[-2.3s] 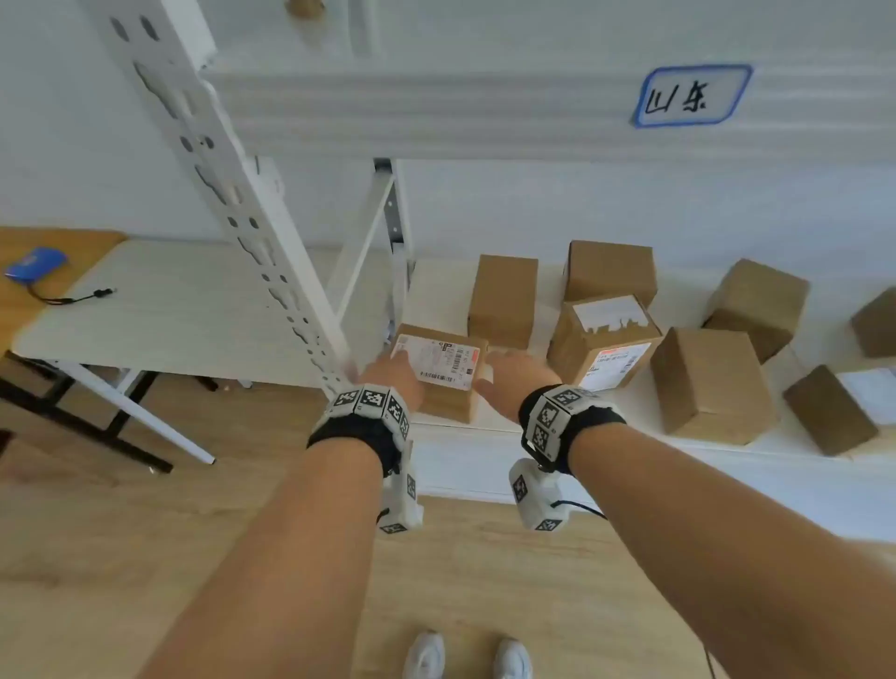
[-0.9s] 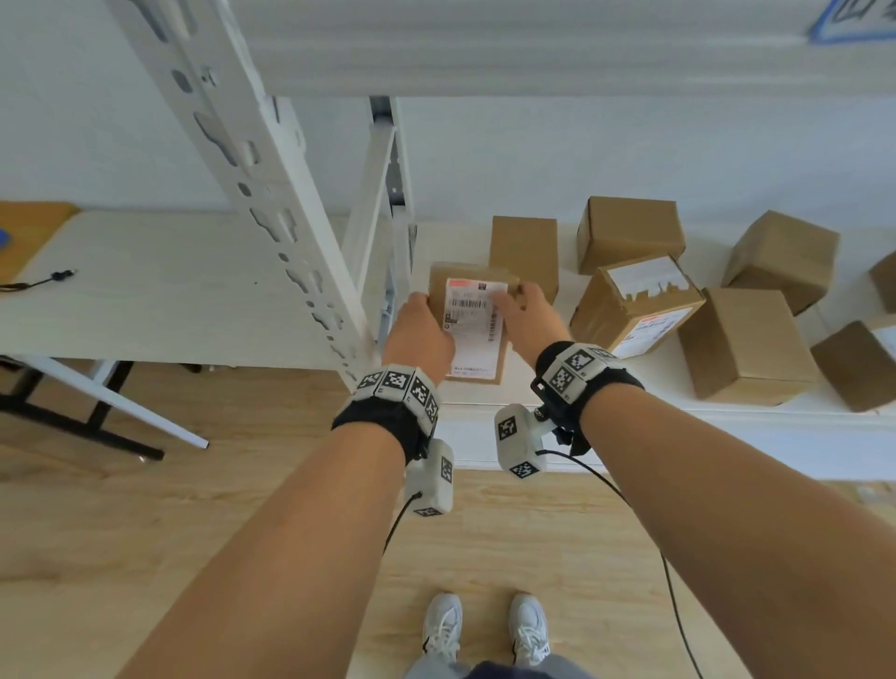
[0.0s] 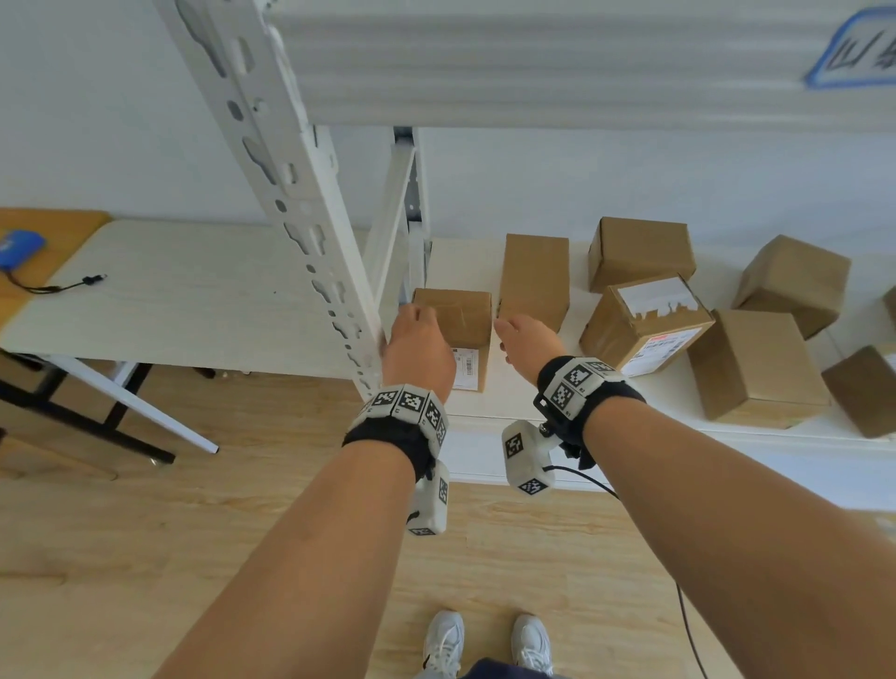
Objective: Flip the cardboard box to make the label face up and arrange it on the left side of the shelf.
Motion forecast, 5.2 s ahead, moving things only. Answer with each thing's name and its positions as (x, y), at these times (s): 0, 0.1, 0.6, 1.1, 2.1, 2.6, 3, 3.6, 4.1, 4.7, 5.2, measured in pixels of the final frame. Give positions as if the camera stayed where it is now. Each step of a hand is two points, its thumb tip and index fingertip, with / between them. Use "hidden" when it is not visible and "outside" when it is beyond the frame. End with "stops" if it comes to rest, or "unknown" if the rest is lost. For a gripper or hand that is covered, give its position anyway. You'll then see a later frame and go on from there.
cardboard box with shipping label: (535, 280) (535, 280) (535, 280) (535, 280) (585, 296) (577, 344) (563, 351) (530, 344) stops
cardboard box with torn label patch: (645, 325) (645, 325) (645, 325) (645, 325) (645, 325) (645, 325) (645, 325) (645, 325) (645, 325) (682, 304) (678, 306)
left hand: (433, 333)/(432, 316) (437, 326)/(436, 309) (511, 296)/(513, 280) (522, 301)/(510, 275) (565, 278)/(571, 272) (545, 328)/(535, 307) (499, 326)/(508, 299) (463, 331)/(474, 319) (469, 336)/(477, 331) (638, 307)/(632, 286) (670, 309)/(651, 308)
right hand: (499, 318)/(497, 341) (509, 318)/(508, 336) (586, 337)/(594, 321) (609, 317)/(596, 292) (636, 272)/(627, 281) (613, 338)/(609, 342) (599, 347)/(600, 344) (561, 333)/(563, 331) (571, 334)/(587, 315) (755, 310)/(749, 285) (721, 290)/(726, 287)

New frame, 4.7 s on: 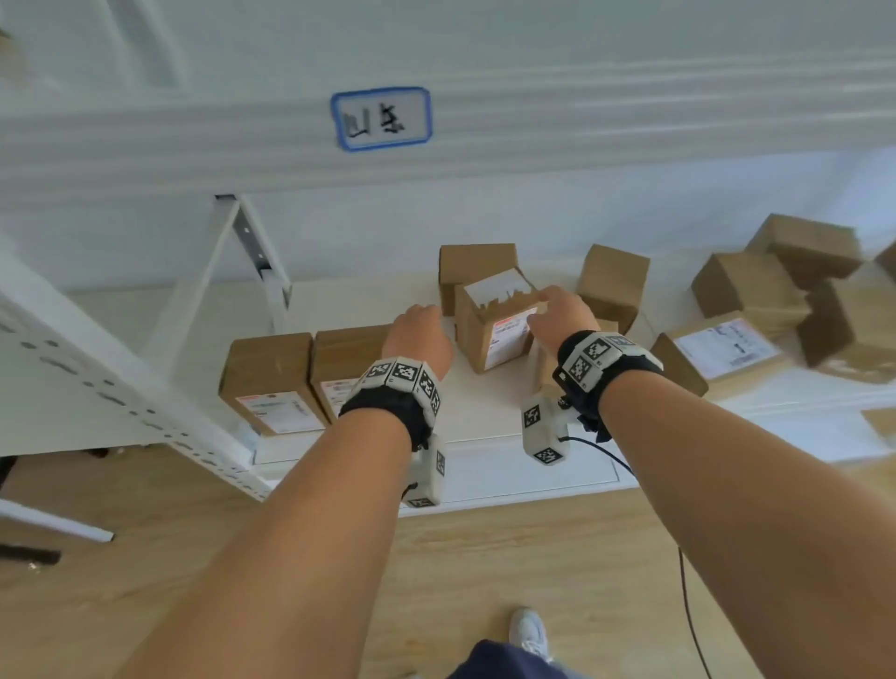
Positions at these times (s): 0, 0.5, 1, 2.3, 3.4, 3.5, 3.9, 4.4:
cardboard box with torn label patch: (497, 319) (492, 323) (473, 349) (438, 365) stops
cardboard box with shipping label: (560, 357) (560, 357) (560, 357) (560, 357) (584, 368) (586, 366) (594, 345) (580, 361)
left hand: (436, 330)/(436, 310) (473, 326)/(464, 327) (445, 349)/(437, 346) (386, 371)/(393, 344) (553, 406)/(543, 401) (558, 399)/(549, 397) (572, 367)/(572, 350) (550, 355)/(543, 330)
right hand: (541, 318)/(542, 296) (522, 303)/(534, 298) (490, 334)/(499, 342) (491, 341)/(510, 319) (614, 407)/(622, 391) (615, 396)/(624, 383) (621, 319)/(625, 342) (609, 348)/(607, 354)

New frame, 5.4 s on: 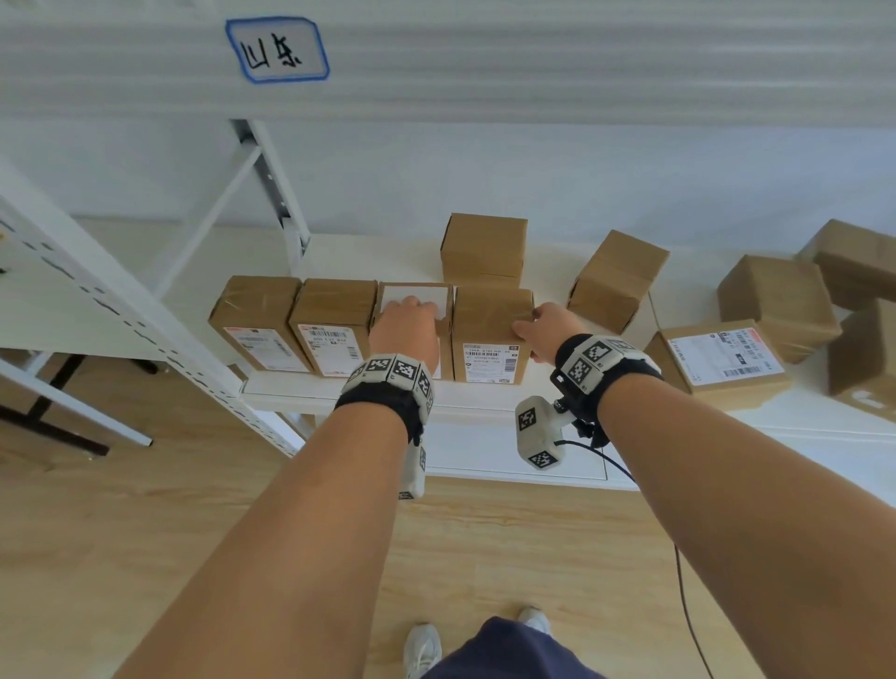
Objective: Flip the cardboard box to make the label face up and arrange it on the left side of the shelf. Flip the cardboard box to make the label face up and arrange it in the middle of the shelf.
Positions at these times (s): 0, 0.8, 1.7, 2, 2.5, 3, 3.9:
cardboard box with shipping label: (484, 249) (484, 249) (484, 249) (484, 249) (484, 249) (484, 249) (514, 235)
cardboard box with shipping label: (617, 279) (617, 279) (617, 279) (617, 279) (641, 273) (661, 263) (670, 256)
left hand: (419, 327)/(435, 305) (470, 306)/(473, 281) (614, 321)/(609, 306) (605, 308)/(599, 296) (605, 285)/(595, 280) (573, 263)/(565, 248) (552, 260)/(545, 238)
right hand: (518, 326)/(525, 333) (566, 320)/(580, 303) (697, 324)/(670, 309) (705, 305)/(682, 291) (681, 282)/(663, 277) (651, 265)/(641, 251) (638, 253)/(623, 231)

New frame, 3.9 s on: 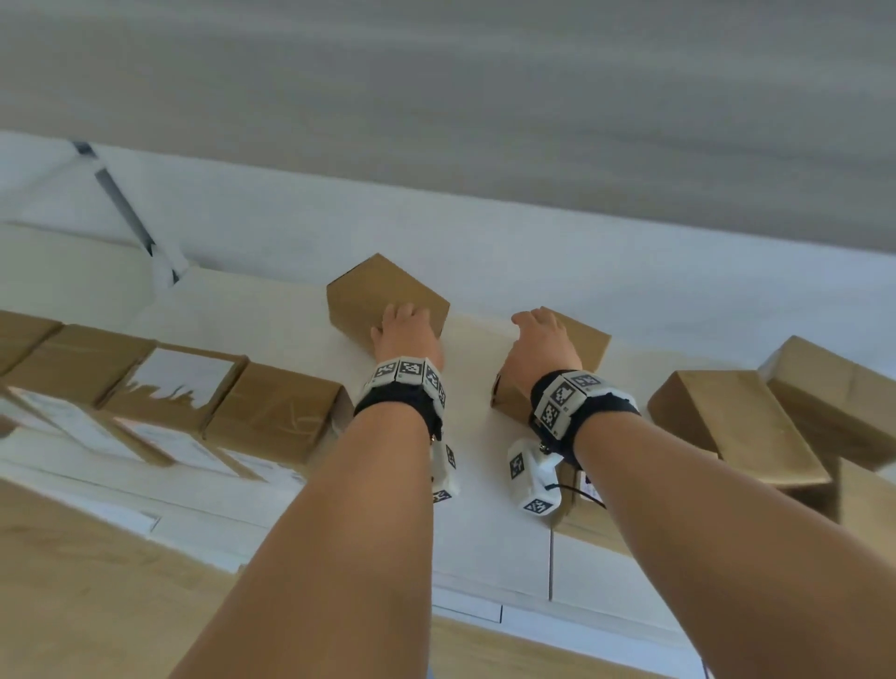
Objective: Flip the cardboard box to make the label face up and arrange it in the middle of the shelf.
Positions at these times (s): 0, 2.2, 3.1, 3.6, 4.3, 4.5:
cardboard box with shipping label: (386, 301) (465, 308) (466, 461) (450, 478) (391, 457) (386, 454)
left hand: (421, 339)/(423, 310) (432, 346)/(415, 277) (420, 457)/(416, 462) (380, 462)/(387, 418) (275, 451)/(310, 396) (272, 445)/(311, 396)
right hand: (525, 346)/(516, 315) (515, 307)/(512, 295) (508, 425)/(509, 440) (486, 481)/(497, 465) (423, 464)/(445, 442) (420, 457)/(441, 434)

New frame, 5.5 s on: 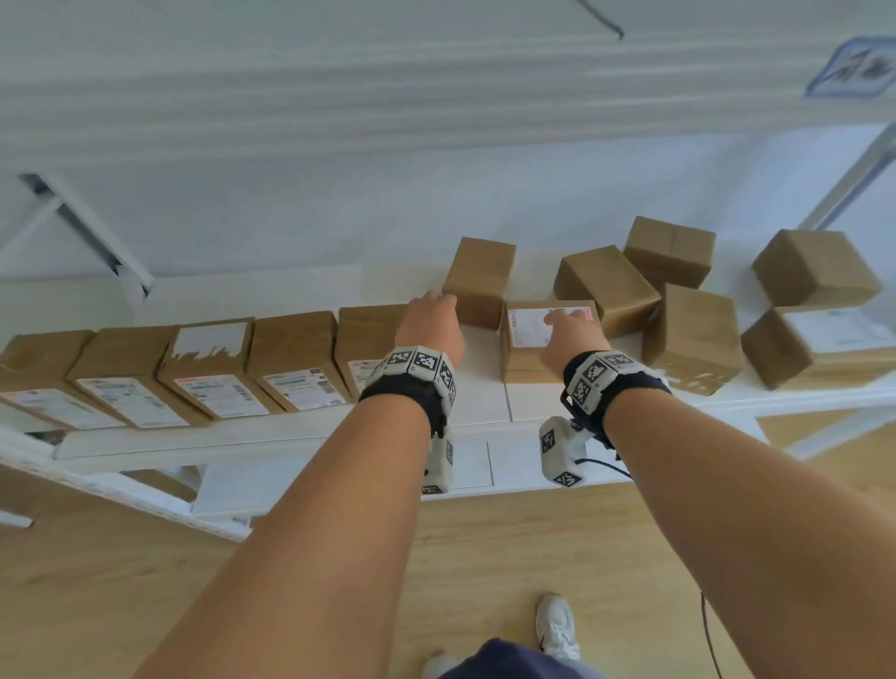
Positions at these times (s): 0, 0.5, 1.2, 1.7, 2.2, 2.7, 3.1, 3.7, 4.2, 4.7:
cardboard box with shipping label: (479, 280) (479, 280) (479, 280) (485, 274) (493, 277) (505, 300) (509, 313) (502, 350) (471, 348) (456, 346)
cardboard box with red-marked label: (549, 337) (567, 332) (589, 312) stops
left hand: (443, 325)/(451, 302) (518, 350)/(509, 350) (544, 317)/(543, 315) (460, 304)/(448, 287) (466, 305)/(465, 298) (486, 303)/(483, 275) (474, 318)/(492, 296) (464, 349)/(466, 320) (393, 364)/(401, 319) (388, 351)/(400, 320)
right hand: (558, 348)/(549, 320) (599, 347)/(586, 323) (623, 315)/(609, 297) (539, 287)/(522, 275) (530, 297)/(527, 291) (547, 281)/(532, 274) (546, 275)/(539, 270) (535, 341)/(534, 320) (504, 339)/(511, 319) (490, 336)/(493, 316)

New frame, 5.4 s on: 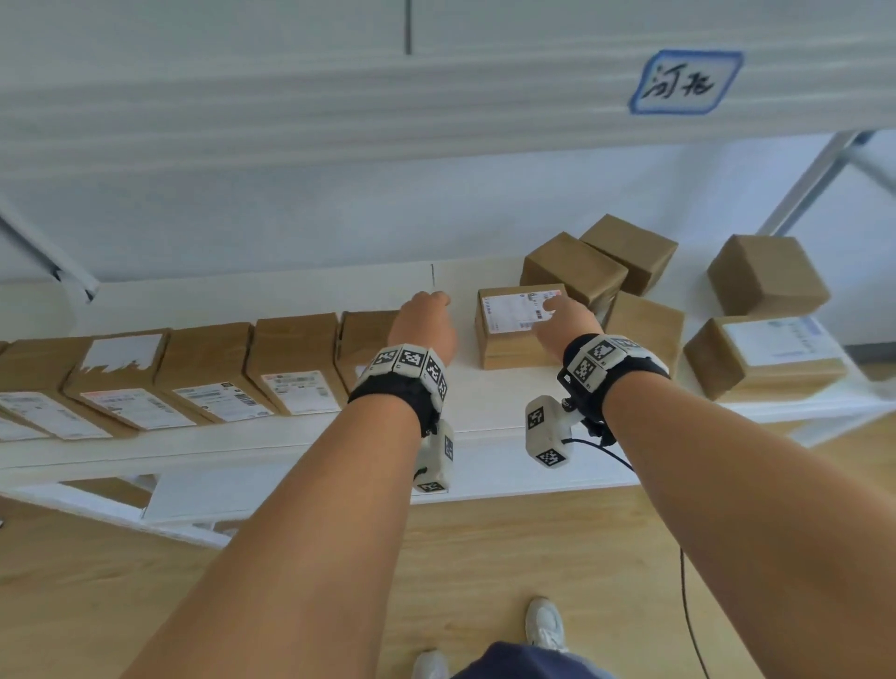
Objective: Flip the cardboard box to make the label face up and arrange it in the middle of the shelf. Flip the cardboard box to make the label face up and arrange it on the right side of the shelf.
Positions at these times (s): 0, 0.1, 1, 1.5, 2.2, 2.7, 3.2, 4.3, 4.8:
cardboard box with red-marked label: (522, 325) (523, 324) (497, 348) (497, 342) (495, 345) (469, 353) (457, 353) stops
cardboard box with white label scraps: (645, 329) (645, 329) (645, 329) (645, 329) (645, 329) (645, 329) (645, 329) (627, 349) (600, 369)
left hand: (431, 321)/(442, 293) (461, 321)/(464, 303) (472, 343)/(466, 347) (480, 351)/(474, 347) (451, 349)/(453, 332) (396, 367)/(402, 329) (392, 359)/(401, 332) (599, 354)/(589, 357) (589, 401)/(571, 397)
right hand: (543, 322)/(545, 303) (564, 318)/(563, 310) (537, 322)/(526, 307) (526, 337)/(528, 339) (519, 316)/(526, 334) (490, 329)/(502, 343) (478, 329)/(492, 341) (679, 345)/(683, 343) (653, 359)/(637, 358)

